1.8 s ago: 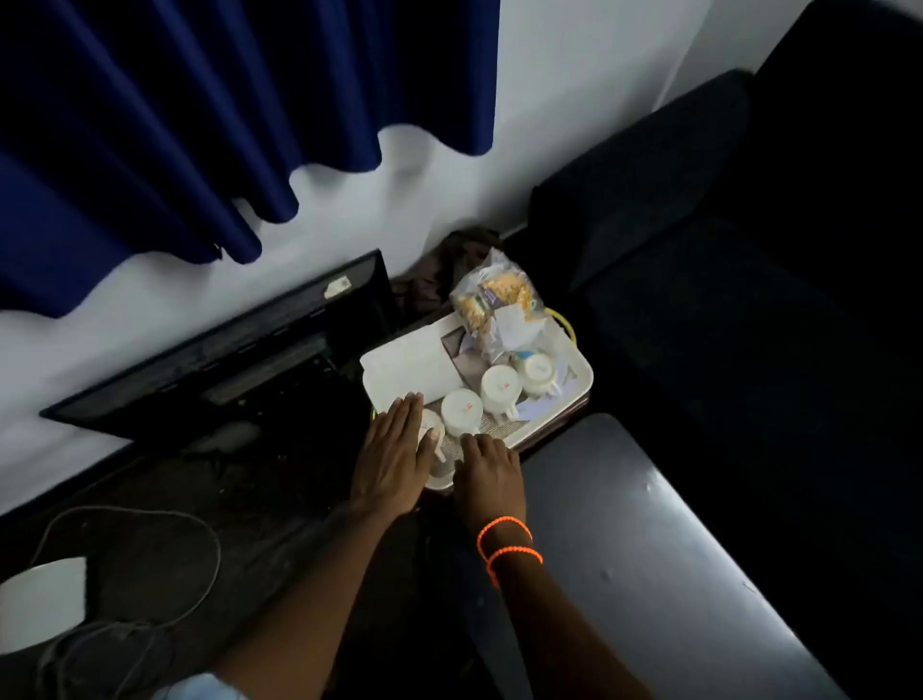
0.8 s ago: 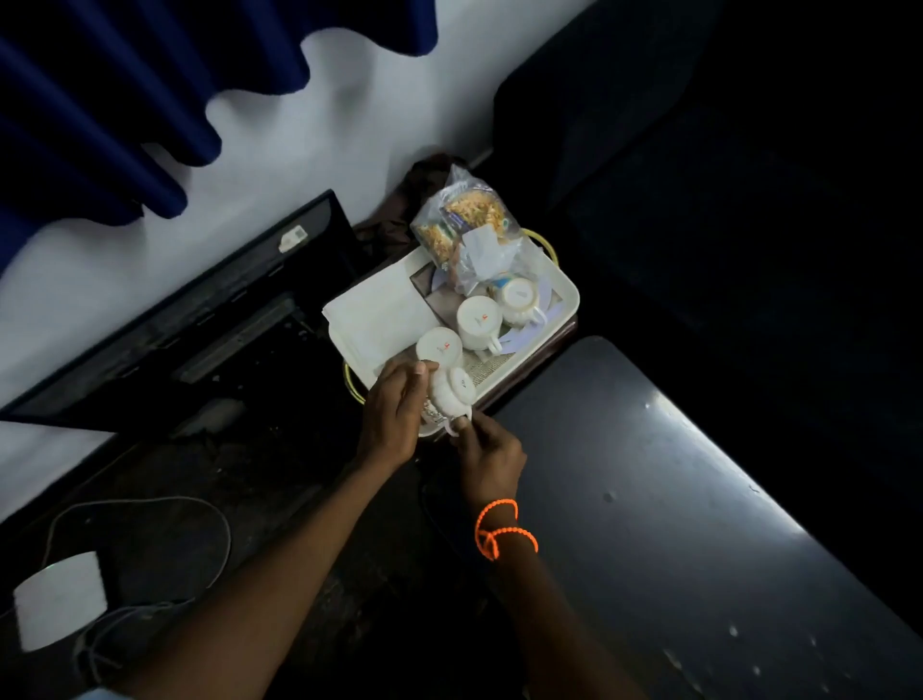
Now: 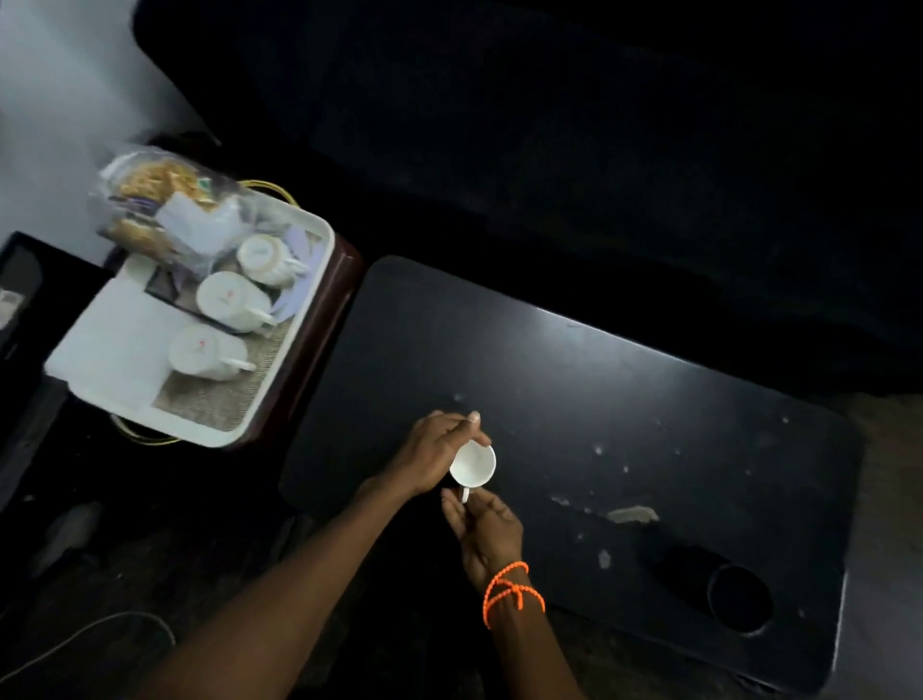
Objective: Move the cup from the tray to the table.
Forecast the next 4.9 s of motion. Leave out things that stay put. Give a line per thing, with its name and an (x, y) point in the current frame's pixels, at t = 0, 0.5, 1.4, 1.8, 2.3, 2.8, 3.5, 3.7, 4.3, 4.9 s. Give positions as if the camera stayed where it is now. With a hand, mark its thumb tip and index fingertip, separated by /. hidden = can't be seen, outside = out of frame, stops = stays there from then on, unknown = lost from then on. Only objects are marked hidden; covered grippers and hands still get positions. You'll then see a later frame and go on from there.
white fluted cup: (472, 463) (494, 533) stops
plain white mug: (206, 354) (206, 354) (206, 354) (206, 354) (202, 347) (234, 329) (544, 421) (599, 474) (579, 557) (593, 575)
left hand: (476, 414)/(487, 446) (512, 472)/(515, 506) (452, 433)/(465, 456) (276, 359)/(312, 386) (178, 323)/(189, 329) (178, 297)/(199, 297) (558, 380)/(548, 403) (627, 437)/(585, 464) (619, 520)/(589, 539) (628, 534)/(598, 557)
right hand: (466, 498)/(462, 490) (481, 567)/(478, 559) (542, 531)/(537, 540) (354, 385)/(360, 384) (233, 369)/(242, 361) (271, 339)/(277, 326) (554, 456)/(551, 456) (598, 509)/(593, 509) (569, 588)/(565, 589) (578, 599)/(571, 601)

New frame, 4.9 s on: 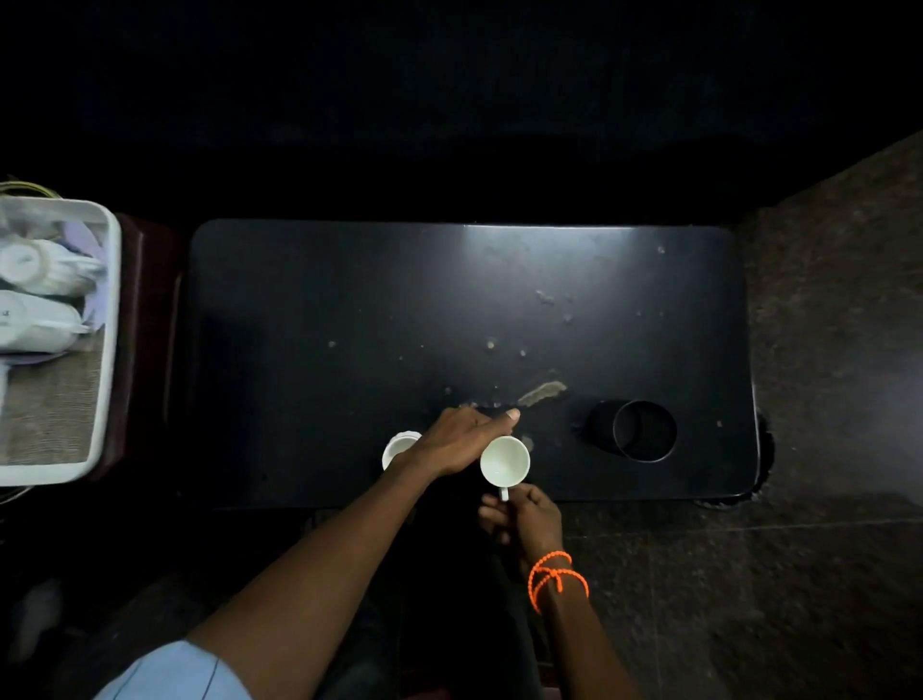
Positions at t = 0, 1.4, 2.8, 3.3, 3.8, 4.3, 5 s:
plain white mug: (35, 323) (23, 317) (394, 355) (407, 373) (405, 368) stops
left hand: (516, 410)/(508, 443) (28, 351)/outside (368, 335)/(377, 346) (386, 355)/(392, 372) (379, 351)/(385, 372) (223, 305)/(232, 322) (20, 283)/(0, 256)
right hand: (509, 489)/(501, 493) (56, 323)/(61, 315) (394, 297)/(378, 327) (402, 313)/(408, 360) (401, 313)/(397, 353) (259, 281)/(278, 276) (67, 260)/(80, 253)

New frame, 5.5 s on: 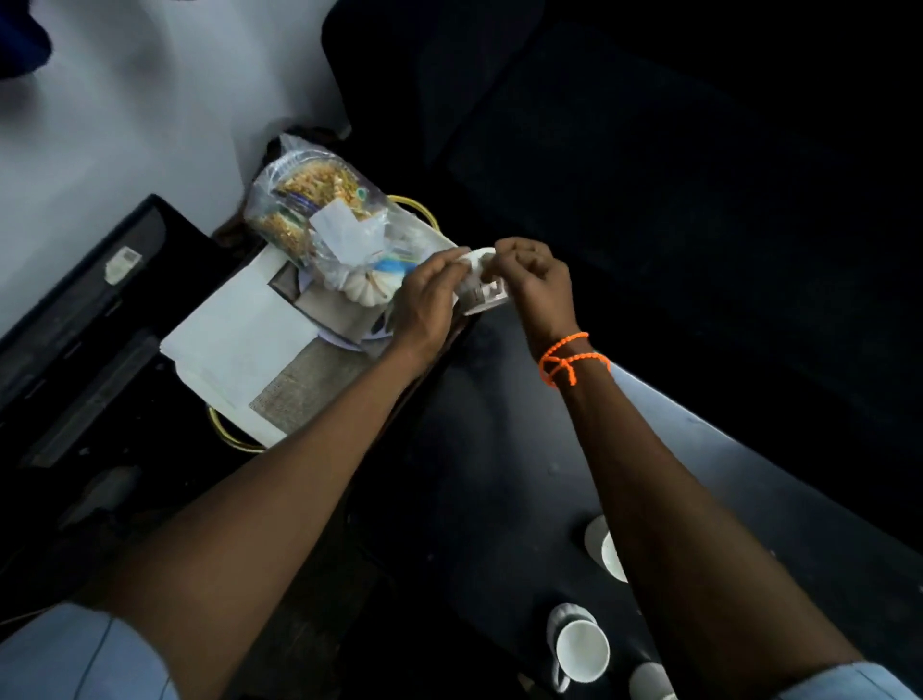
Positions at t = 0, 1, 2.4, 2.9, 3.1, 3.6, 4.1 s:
plain white mug: (652, 684) (652, 684) (652, 684) outside outside outside outside
plain white mug: (604, 547) (604, 547) (604, 547) (604, 547) (604, 547) (604, 547) (631, 552)
small white patterned cup: (482, 281) (766, 584) (737, 618) stops
left hand: (461, 265)/(473, 256) (754, 553)/(758, 571) (661, 664)/(656, 622) (597, 689)/(593, 618) (594, 694)/(593, 625) (617, 692)/(594, 610) (651, 592)/(628, 513)
right hand: (490, 262)/(484, 272) (807, 568)/(755, 551) outside/(718, 689) outside outside outside (704, 606)/(762, 606)

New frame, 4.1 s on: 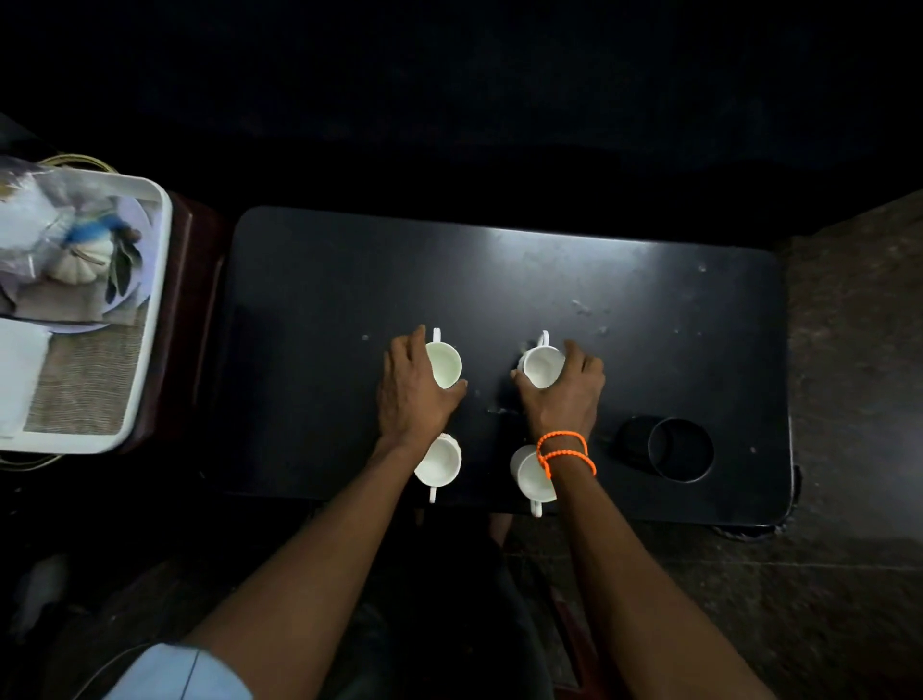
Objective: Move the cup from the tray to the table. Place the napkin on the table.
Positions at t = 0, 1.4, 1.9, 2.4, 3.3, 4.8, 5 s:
stack of white paper napkins: (20, 375) (20, 375) (20, 375) (40, 365) (80, 302) (708, 458) (703, 473)
left hand: (467, 386)/(423, 334) (281, 330)/(239, 313) outside outside outside (705, 495)/(711, 449) (713, 513)/(718, 484)
right hand: (515, 373)/(563, 348) (340, 293)/(376, 263) (60, 368)/(67, 327) outside/(13, 310) (40, 282)/(40, 270) (724, 496)/(725, 454) (726, 505)/(713, 471)

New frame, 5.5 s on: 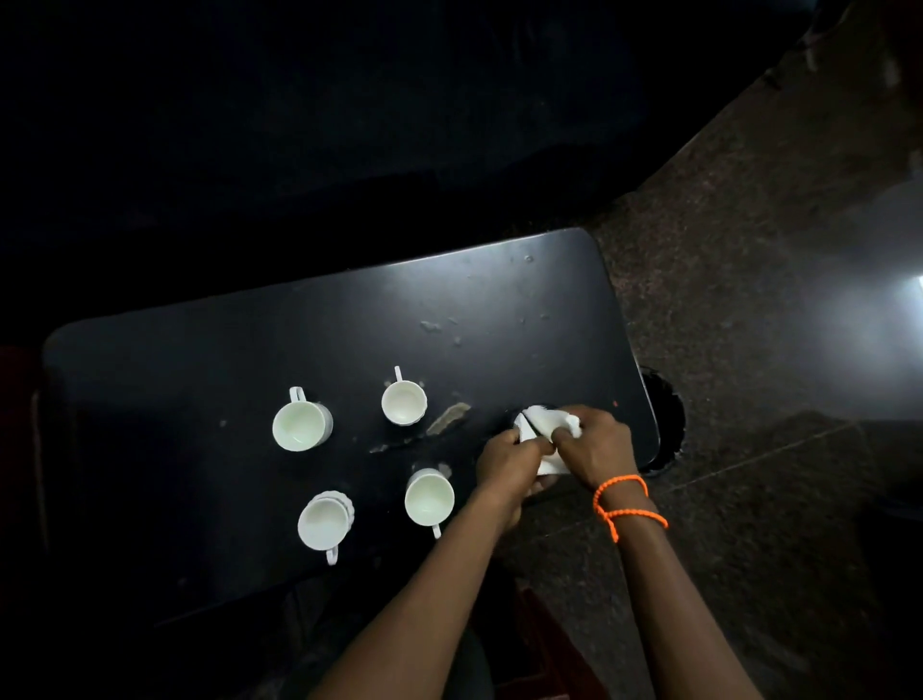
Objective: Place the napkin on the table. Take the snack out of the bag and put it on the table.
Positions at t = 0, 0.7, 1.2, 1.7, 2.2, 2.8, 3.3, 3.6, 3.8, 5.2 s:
stack of white paper napkins: (545, 433) (546, 432) (533, 446) (531, 442) (518, 437) stops
clear zip bag with blue seal: outside outside outside outside outside outside outside outside outside (20, 293)
left hand: (552, 451)/(554, 438) (511, 426)/(526, 436) (516, 434)/(499, 431) (501, 430)/(486, 423) (330, 371)/(323, 369) outside outside outside outside outside/(33, 362)
right hand: (558, 432)/(557, 413) (579, 399)/(558, 417) (569, 422)/(545, 433) (566, 419)/(559, 422) (371, 365)/(395, 329) (0, 423)/(22, 374) outside outside outside outside

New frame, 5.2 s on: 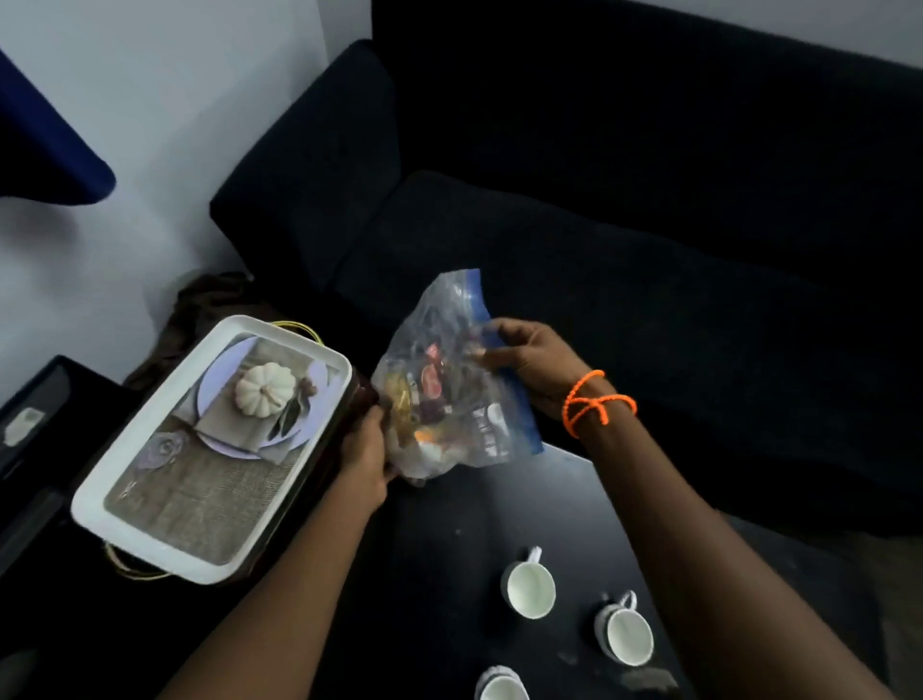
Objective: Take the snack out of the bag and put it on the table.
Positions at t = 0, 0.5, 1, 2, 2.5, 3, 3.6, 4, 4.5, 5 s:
clear zip bag with blue seal: (450, 382) (469, 408) (463, 392) (450, 399) (460, 395) (496, 431) (482, 424) (477, 418) (508, 414) (520, 394)
maroon and cream snack packet: (433, 378) (473, 408) (459, 399) (467, 373) (531, 471) (499, 511) stops
green and yellow snack packet: hidden (475, 449) (467, 437) (451, 411) (445, 395) (460, 425) (442, 416) (581, 458) (586, 504) (586, 504)
left hand: (386, 404)/(405, 417) (431, 378)/(434, 375) (431, 380)/(426, 380) (400, 361)/(408, 346) (408, 354)/(413, 336) (461, 394)/(465, 390) (434, 393)/(441, 389) (435, 380)/(440, 375) (474, 388)/(476, 380) (482, 356)/(483, 353)
right hand: (477, 363)/(467, 344) (494, 390)/(484, 378) (464, 382)/(459, 380) (488, 393)/(488, 379) (535, 492)/(543, 479) (452, 443)/(458, 408) (437, 420)/(441, 403) (564, 491)/(605, 456) (479, 436)/(470, 428) (486, 405)/(480, 394)

